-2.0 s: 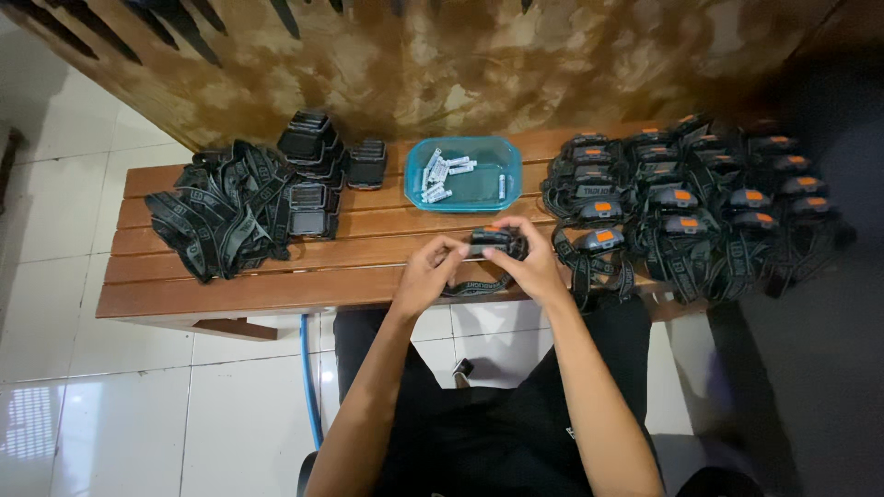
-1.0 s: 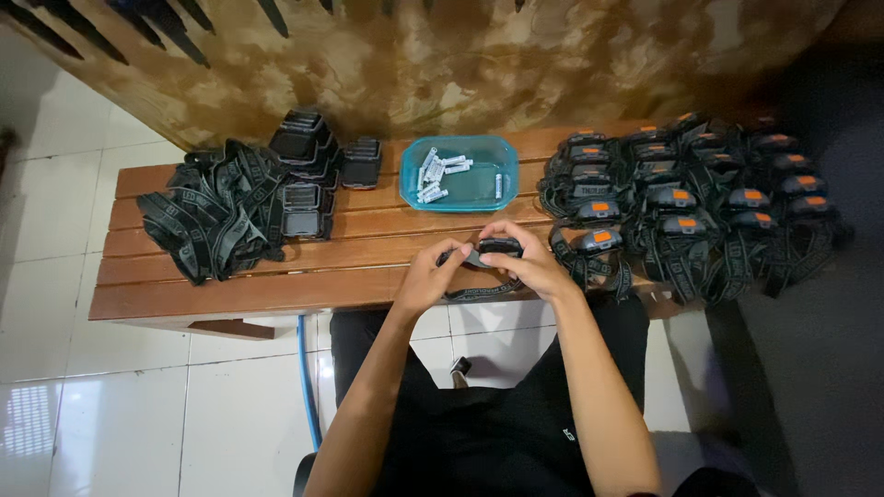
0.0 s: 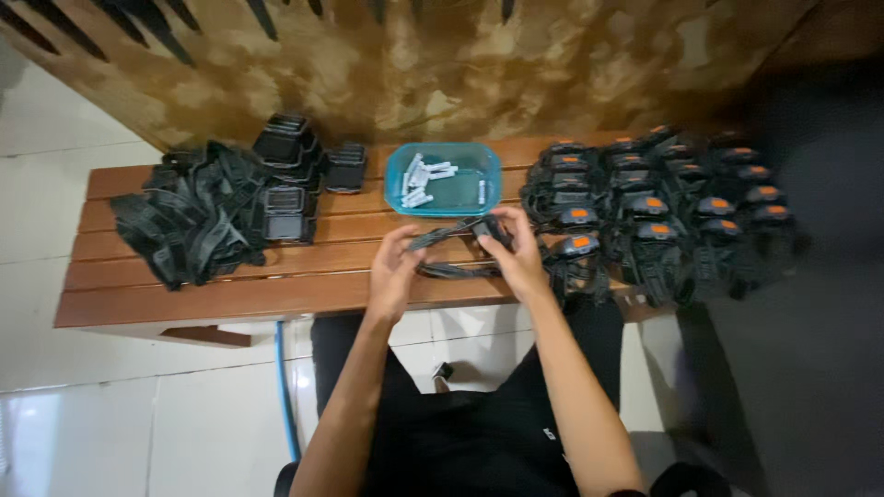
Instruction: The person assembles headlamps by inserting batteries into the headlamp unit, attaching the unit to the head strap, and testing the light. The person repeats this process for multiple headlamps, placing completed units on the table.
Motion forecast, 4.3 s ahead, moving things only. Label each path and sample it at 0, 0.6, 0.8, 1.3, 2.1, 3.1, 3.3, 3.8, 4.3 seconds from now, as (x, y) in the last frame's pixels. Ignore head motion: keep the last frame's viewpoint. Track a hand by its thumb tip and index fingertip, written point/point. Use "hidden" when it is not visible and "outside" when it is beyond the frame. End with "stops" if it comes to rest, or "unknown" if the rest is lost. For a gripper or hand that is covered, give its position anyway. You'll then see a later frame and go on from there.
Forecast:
headlamp with head strap: (489, 233) (600, 231) (699, 234) (690, 248) (607, 148) (569, 147) stops
left hand: (425, 249)/(416, 226) (457, 275)/(451, 248) (496, 272)/(486, 258) (574, 262)/(564, 236) (568, 256)/(551, 243) (526, 225)/(526, 233) (477, 235)/(484, 246) (290, 222)/(267, 222) (300, 155)/(227, 140)
right hand: (482, 238)/(496, 211) (586, 235)/(601, 209) (683, 243)/(713, 211) (676, 260)/(700, 229) (599, 162)/(598, 132) (575, 193)/(568, 193) (500, 251)/(494, 247) (488, 254)/(485, 248) (487, 253)/(485, 249)

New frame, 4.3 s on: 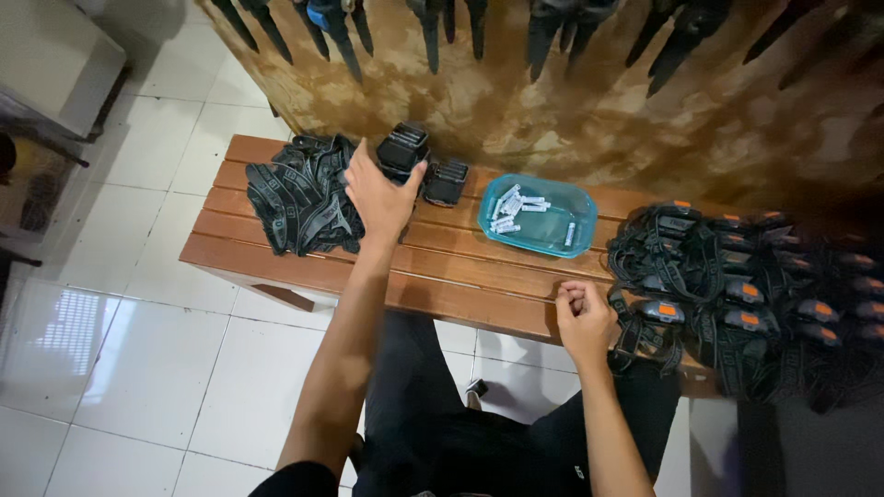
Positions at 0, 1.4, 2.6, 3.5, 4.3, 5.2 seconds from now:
black headlamp unit: (401, 148) (526, 291) (534, 280) (533, 280) (533, 277) (521, 291)
white AAA battery: hidden hidden hidden (540, 217) (563, 286) (532, 283)
left hand: (422, 166)/(365, 140) (516, 301)/(518, 261) (524, 306)/(517, 269) (517, 291)/(509, 269) (541, 308)/(517, 275) (526, 313)/(524, 268)
right hand: (566, 293)/(565, 289) (547, 306)/(556, 295) (561, 284)/(560, 279) (539, 223)/(541, 215) (569, 283)/(578, 281) (531, 279)/(532, 272)

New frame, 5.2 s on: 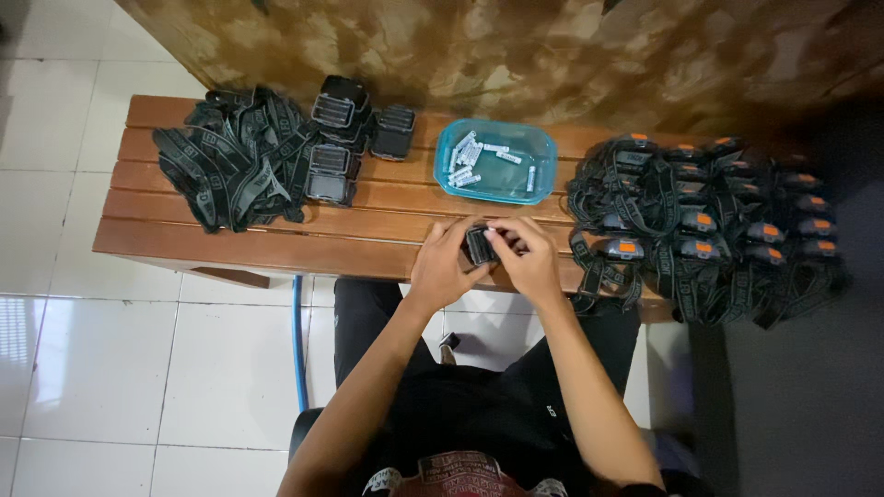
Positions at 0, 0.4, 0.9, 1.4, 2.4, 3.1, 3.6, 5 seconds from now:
white AAA battery: hidden hidden hidden hidden hidden (503, 155) (533, 208) (486, 235)
right hand: (490, 232)/(490, 225) (490, 234)/(485, 228) (489, 241)/(489, 232) (493, 239)/(490, 229) (494, 240)/(494, 226) (512, 160)/(511, 152) (535, 212)/(544, 198) (490, 255)/(484, 249)

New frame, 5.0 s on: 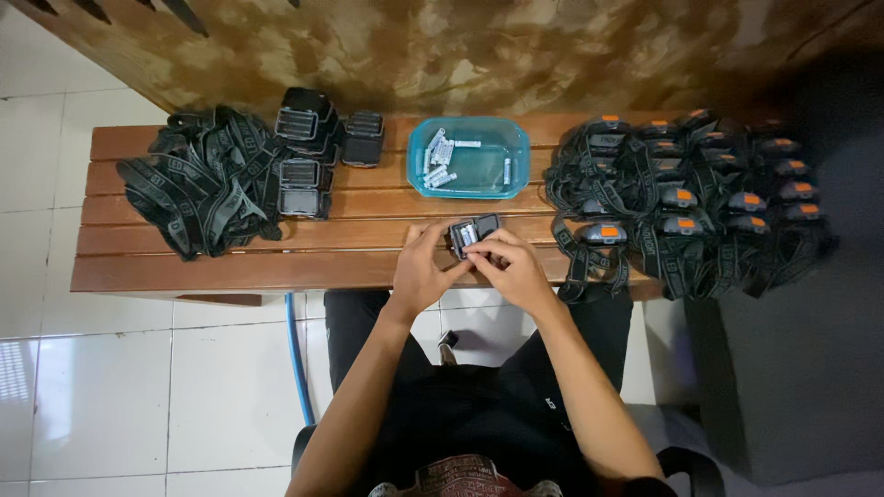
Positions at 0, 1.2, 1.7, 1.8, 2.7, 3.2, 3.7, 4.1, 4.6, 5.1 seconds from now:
black headlamp unit: (472, 235) (465, 243) (454, 236) (453, 234) (439, 231) (448, 234) (457, 246) (458, 249) (468, 225) (474, 231)
white AAA battery: (472, 235) (467, 252) (462, 244) (461, 242) (450, 233) (458, 235) (463, 245) (466, 249) (475, 225) (480, 231)
white AAA battery: (466, 236) (463, 258) (462, 250) (461, 248) (455, 235) (465, 235) (472, 245) (473, 248) (482, 225) (487, 229)
white AAA battery: hidden hidden (444, 175) (451, 167) (505, 229) (481, 241) (480, 245) (479, 247) (489, 226) (492, 229)
left hand: (470, 263)/(459, 222) (464, 251)/(459, 227) (456, 251)/(439, 238) (456, 247)/(442, 235) (447, 241)/(433, 216) (461, 239)/(449, 204) (466, 247)/(466, 219) (462, 249)/(464, 222) (447, 232)/(446, 209) (459, 245)/(454, 226)
right hand: (472, 256)/(465, 250) (483, 186)/(480, 181) (451, 181)/(455, 174) (460, 177)/(461, 167) (514, 235)/(501, 222) (483, 261)/(478, 247) (478, 263)/(474, 244) (476, 268)/(481, 215) (484, 241)/(489, 211) (483, 238)/(497, 219)

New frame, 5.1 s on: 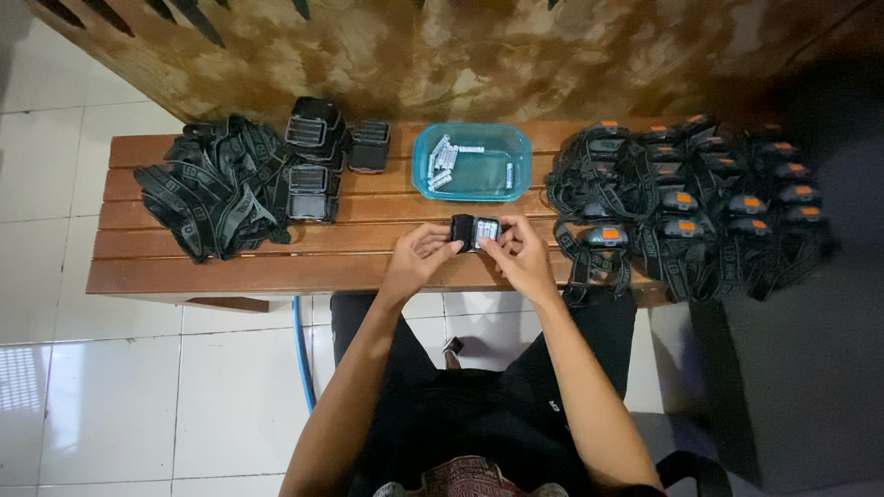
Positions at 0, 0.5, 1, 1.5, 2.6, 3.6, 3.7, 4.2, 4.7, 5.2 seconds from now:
right hand: (483, 240)/(498, 222) (484, 250)/(487, 214) (475, 257)/(480, 220) (478, 255)/(480, 231) (479, 246)/(481, 220) (477, 242)/(471, 230) stops

